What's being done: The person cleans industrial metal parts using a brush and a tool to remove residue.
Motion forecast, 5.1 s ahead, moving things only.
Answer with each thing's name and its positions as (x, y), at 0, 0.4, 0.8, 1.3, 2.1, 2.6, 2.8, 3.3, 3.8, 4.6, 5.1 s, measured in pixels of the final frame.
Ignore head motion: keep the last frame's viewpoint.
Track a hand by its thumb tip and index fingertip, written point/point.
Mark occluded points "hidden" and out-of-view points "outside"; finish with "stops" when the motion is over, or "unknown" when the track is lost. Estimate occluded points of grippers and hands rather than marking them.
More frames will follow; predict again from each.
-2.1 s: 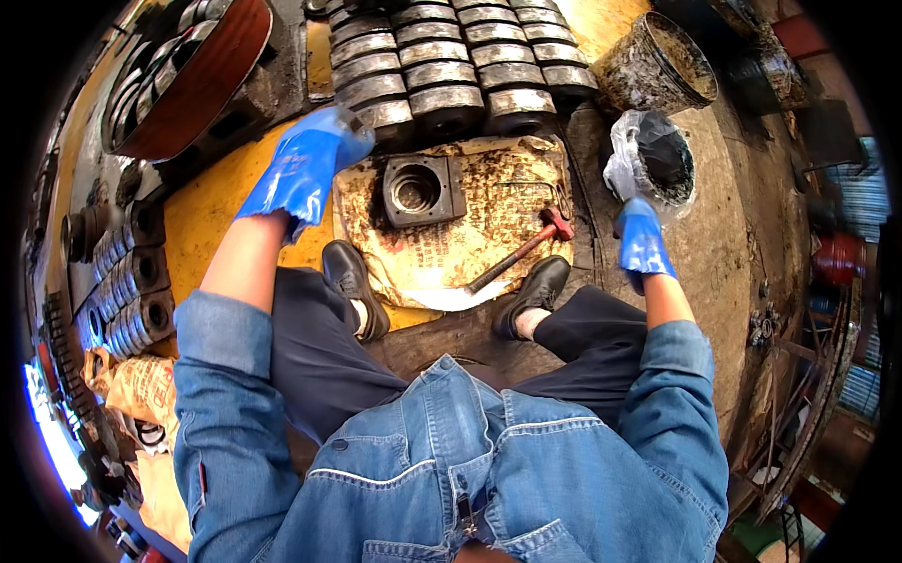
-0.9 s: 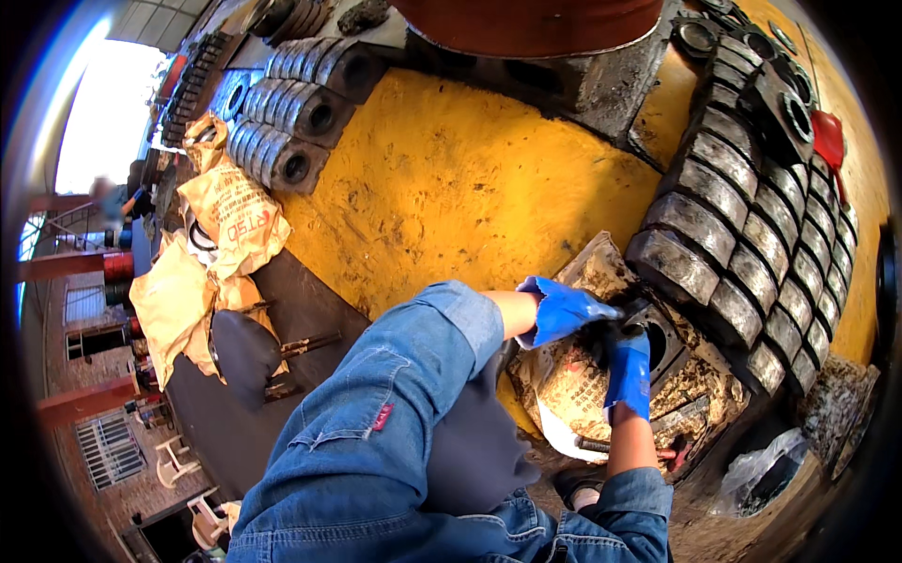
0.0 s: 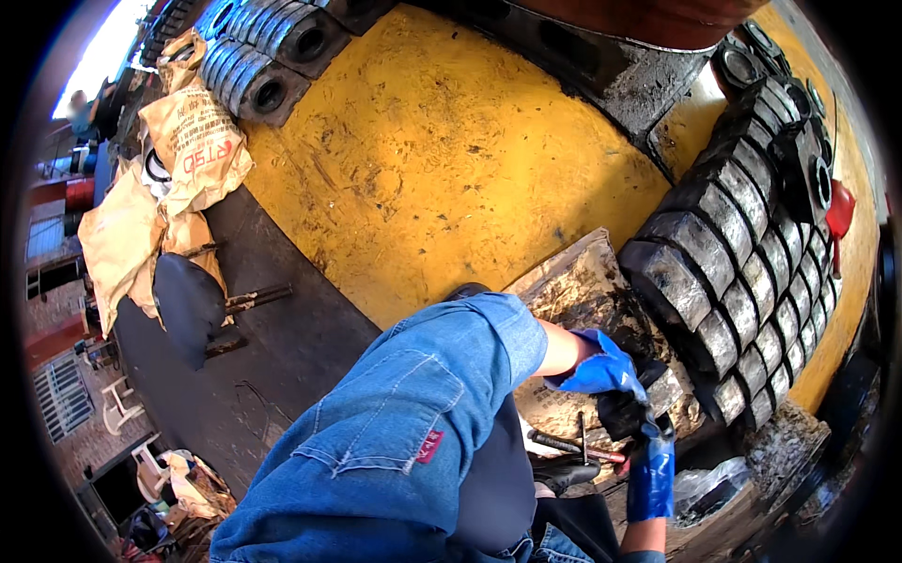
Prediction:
square steel bearing housing: (631, 400) (617, 387) (506, 205) (414, 114) (422, 125) (399, 47) (379, 7) outside outside stops
left hand: (640, 395)/(643, 399) (599, 393)/(618, 384) (486, 202)/(502, 204) (392, 138)/(415, 130) (433, 138)/(451, 132) (415, 72)/(430, 67) (388, 32)/(403, 28) (388, 12)/(403, 12) (402, 69)/(416, 77) (778, 430)/(762, 385) (710, 461)/(730, 427)
right hand: (647, 422)/(644, 410) (637, 407)/(638, 389) (513, 221)/(530, 209) (522, 181)/(525, 171) (663, 324)/(684, 320) (665, 335)/(685, 331) (667, 353)/(686, 349) (661, 369)/(674, 368) (655, 324)/(657, 317) (742, 491)/(733, 476) (732, 529)/(740, 508)

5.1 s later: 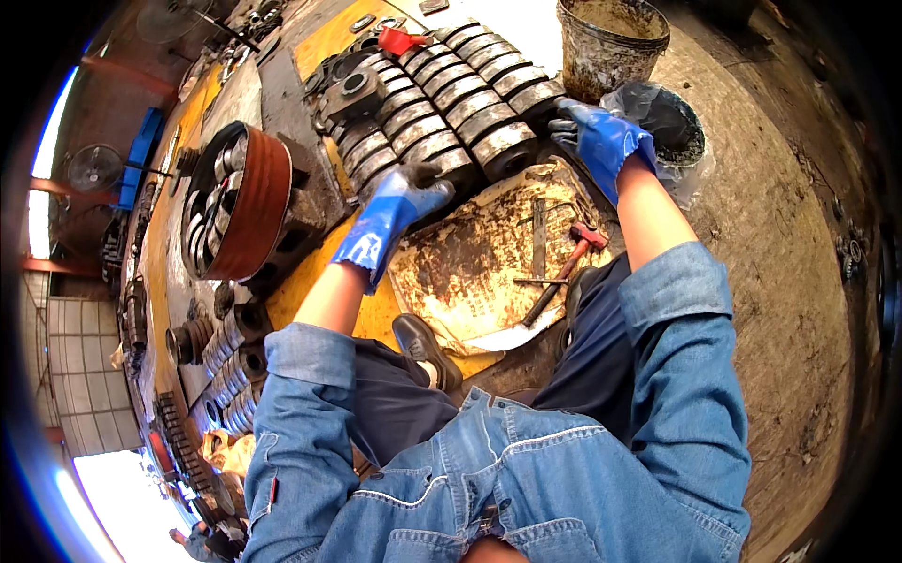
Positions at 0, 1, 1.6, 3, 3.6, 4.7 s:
square steel bearing housing: (506, 151) (508, 148) (513, 165) (434, 230) (436, 240) (423, 243)
flat steel scraper blade: (538, 239) (538, 239) (538, 239) (538, 239) (538, 239) (463, 226)
thin steel punch rod: (540, 281) (540, 281) (540, 281) (540, 281) (540, 281) (460, 227)
left hand: (446, 188)/(435, 173) (502, 141)/(490, 129) (516, 166)/(503, 158) (403, 184)/(405, 184) (425, 247)/(418, 236) (431, 261)/(428, 255)
right hand: (571, 107)/(557, 106) (509, 164)/(505, 165) (507, 167)/(501, 168) (425, 218)/(422, 222) (543, 250)/(552, 242) (466, 193)/(471, 207)

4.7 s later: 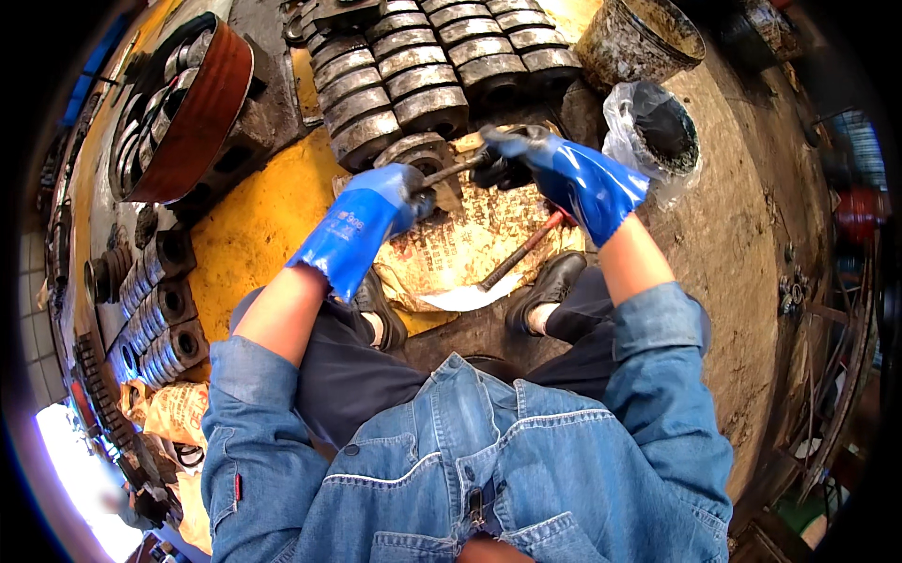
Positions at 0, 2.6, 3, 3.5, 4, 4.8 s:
red-headed hammer: (530, 245) (502, 164) (555, 206) (490, 254) stops
flat steel scraper blade: (454, 170) (448, 151) (401, 132) (401, 134) (463, 176) (487, 167)
thin steel punch rod: (451, 170) (451, 150) (404, 130) (406, 133) (477, 146) (555, 167)
left hand: (421, 202)/(417, 195) (416, 190)/(412, 180) (378, 172)/(367, 161) (363, 172)/(359, 155) (411, 173)/(403, 161) (352, 108)/(337, 109)
right hand: (488, 136)/(481, 153) (494, 222)/(498, 217) (539, 222)/(535, 235) (470, 168)/(503, 129) (465, 190)/(465, 175) (522, 180)/(518, 168)

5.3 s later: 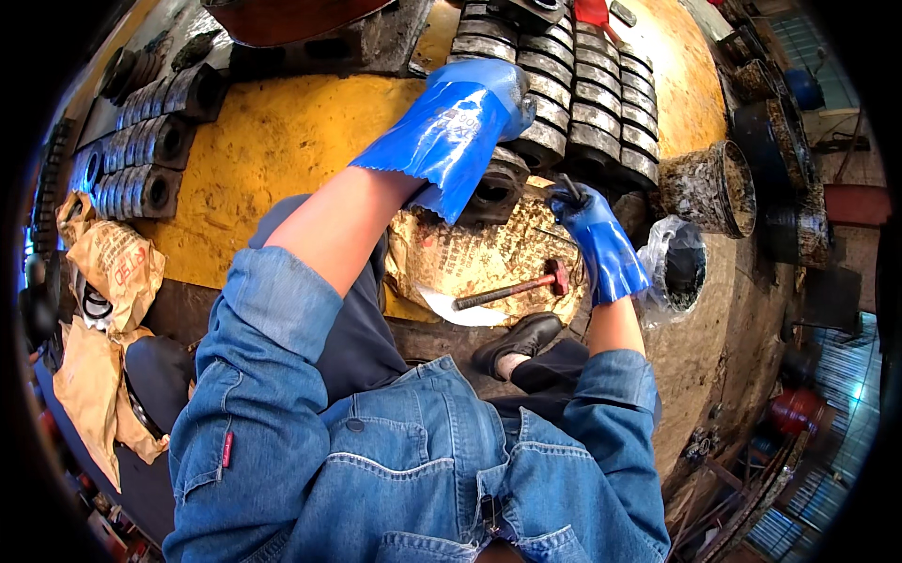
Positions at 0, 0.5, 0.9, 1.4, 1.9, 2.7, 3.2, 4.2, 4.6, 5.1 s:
flat steel scraper blade: (543, 190) (514, 174) (510, 181) (509, 216) (691, 253) (652, 274) (547, 200) (547, 181) (498, 189) (552, 215)
thin steel punch rod: (572, 190) (570, 200) (569, 208) (567, 217) (716, 287) (654, 253) (606, 231) (611, 201) (539, 182) (594, 194)
left hand: (523, 108)/(505, 95) (529, 104)/(514, 91) (520, 102)/(509, 88) (510, 110)/(498, 96) (514, 118)/(503, 103) (521, 101)/(505, 87) (506, 98)/(488, 91) (519, 110)/(505, 99) (513, 112)/(500, 98) (477, 144)/(461, 132)
right hand: (552, 201)/(551, 189) (523, 190)/(521, 173) (530, 197)/(528, 180) (537, 228)/(539, 220) (698, 280)/(695, 279) (665, 299)/(663, 288) (574, 223)/(571, 220) (573, 201)/(572, 196) (518, 198)/(520, 191) (581, 216)/(582, 218)

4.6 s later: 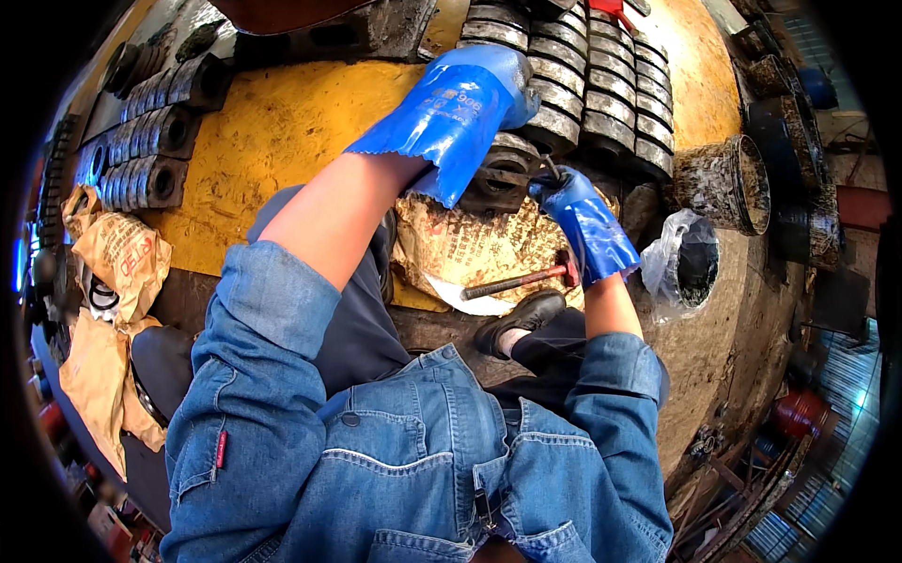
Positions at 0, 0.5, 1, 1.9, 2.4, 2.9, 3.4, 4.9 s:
square steel bearing housing: (500, 175) (500, 175) (513, 176) (495, 201) stops
flat steel scraper blade: (510, 177) (565, 205) (593, 212) (571, 193) (539, 170) (582, 177) (629, 180) (556, 158)
thin steel punch rod: (552, 172) (609, 185) (633, 249) (612, 224) (579, 193) (630, 207) (699, 250) hidden
dark metal ring: hidden hidden hidden (500, 164) (492, 162) (533, 147) (541, 84) (508, 91)
left hand: (526, 99)/(513, 85) (488, 131)/(473, 119) (500, 172)/(474, 140) (453, 200)/(456, 180) (483, 151)/(491, 162) (518, 142)/(523, 148) (497, 78)/(500, 83) (497, 87)/(494, 86)
right hand: (531, 188)/(533, 180) (595, 208)/(596, 209) (612, 229)/(603, 236) (597, 212)/(586, 213) (567, 185)/(560, 197) (614, 202)/(604, 207) (676, 234)/(646, 201) (568, 228)/(573, 188)

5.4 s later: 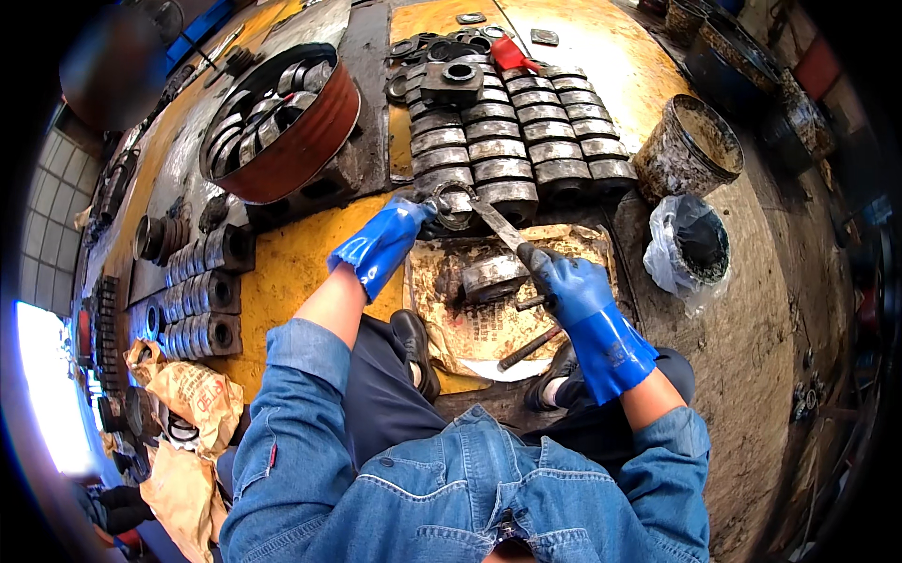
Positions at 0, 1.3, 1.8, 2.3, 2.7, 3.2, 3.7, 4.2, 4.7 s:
flat steel scraper blade: (500, 227) (592, 191) (686, 289) (634, 188) (501, 201) (527, 189) (519, 200) (484, 214) (552, 190)
thin steel punch rod: (536, 301) (650, 237) (676, 328) (687, 261) (581, 240) (588, 241) (570, 250) (555, 224) (593, 224)
dark metal ring: (454, 203) (480, 237) (466, 226) (491, 192) (468, 190) (462, 180) (467, 162) (458, 157) (478, 175)
left hand: (436, 201)/(441, 201) (451, 226)/(454, 227) (443, 231)/(452, 218) (464, 197)/(468, 190) (452, 196)/(460, 186) (440, 181)/(449, 176) (447, 170)/(451, 162) (443, 166)/(449, 158) (456, 179)/(460, 173)
right hand: (554, 286)/(529, 247) (629, 231)/(620, 204) (700, 315)/(691, 313) (673, 235)/(660, 231) (544, 227)/(536, 223) (574, 203)/(564, 200) (563, 212)/(556, 212) (529, 226)/(518, 241) (575, 219)/(571, 219)

